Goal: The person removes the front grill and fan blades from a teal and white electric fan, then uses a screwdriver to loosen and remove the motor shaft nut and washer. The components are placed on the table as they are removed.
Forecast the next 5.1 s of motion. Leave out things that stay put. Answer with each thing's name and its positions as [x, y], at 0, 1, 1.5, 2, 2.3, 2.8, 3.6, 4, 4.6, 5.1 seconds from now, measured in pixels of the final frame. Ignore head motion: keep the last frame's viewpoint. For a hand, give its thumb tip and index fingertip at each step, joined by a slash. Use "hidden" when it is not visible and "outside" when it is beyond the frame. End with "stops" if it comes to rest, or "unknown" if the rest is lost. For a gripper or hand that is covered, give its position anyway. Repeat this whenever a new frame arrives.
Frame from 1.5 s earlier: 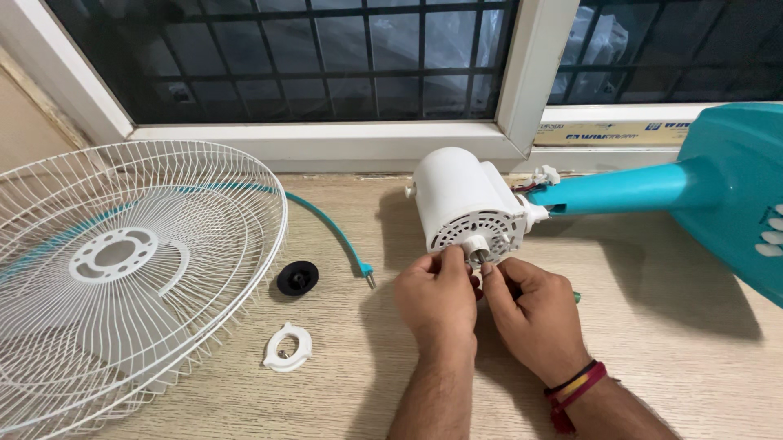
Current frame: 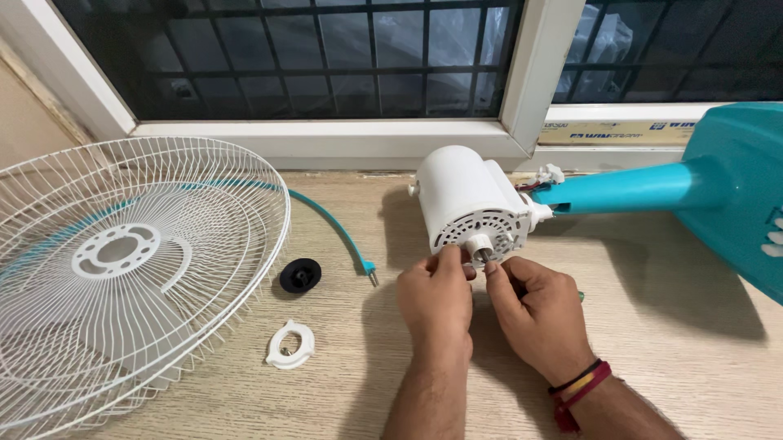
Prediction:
green-handled screwdriver: [580, 295] [580, 295] [580, 295] [580, 295] [580, 295] [580, 295] [580, 295] [557, 290] [528, 284] [517, 278]
small metal screw: hidden hidden hidden hidden hidden [307, 337] [266, 357] hidden hidden hidden
left hand: [455, 249]/[470, 265] [456, 248]/[468, 258] [459, 242]/[468, 259] [459, 250]/[468, 259] [458, 255]/[468, 271] [312, 339]/[307, 331] [289, 342]/[276, 345] [293, 343]/[279, 334] [502, 285]/[488, 284] [492, 292]/[484, 283]
right hand: [491, 268]/[497, 296] [491, 269]/[497, 296] [491, 268]/[501, 298] [491, 268]/[497, 297] [492, 269]/[497, 293] [489, 264]/[492, 286] [480, 266]/[483, 287] [486, 267]/[485, 289] [522, 293]/[528, 269] [531, 258]/[519, 269]

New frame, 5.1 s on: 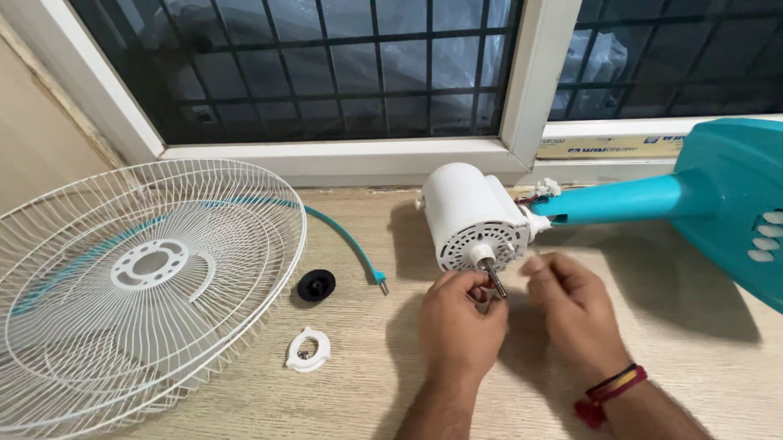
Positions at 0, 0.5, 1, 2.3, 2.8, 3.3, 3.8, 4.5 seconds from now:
teal and white fan body: [608, 200] [610, 202] [620, 181] [581, 227] [561, 235] [553, 237] stops
green-handled screwdriver: [521, 285] [509, 278] [585, 215] [599, 221] [545, 160] [534, 166] [532, 168] [533, 177]
left hand: [497, 298]/[489, 289] [460, 286]/[436, 230] [528, 289]/[464, 206] [511, 264]/[450, 197] [511, 262]/[449, 197] [511, 262]/[449, 195] [512, 260]/[449, 196] [530, 256]/[456, 195]
right hand: [534, 265]/[523, 276] [495, 282]/[495, 311] [562, 210]/[567, 251] [591, 243]/[564, 219] [542, 163]/[564, 101] [528, 174]/[538, 115] [529, 174]/[537, 120] [531, 163]/[543, 136]

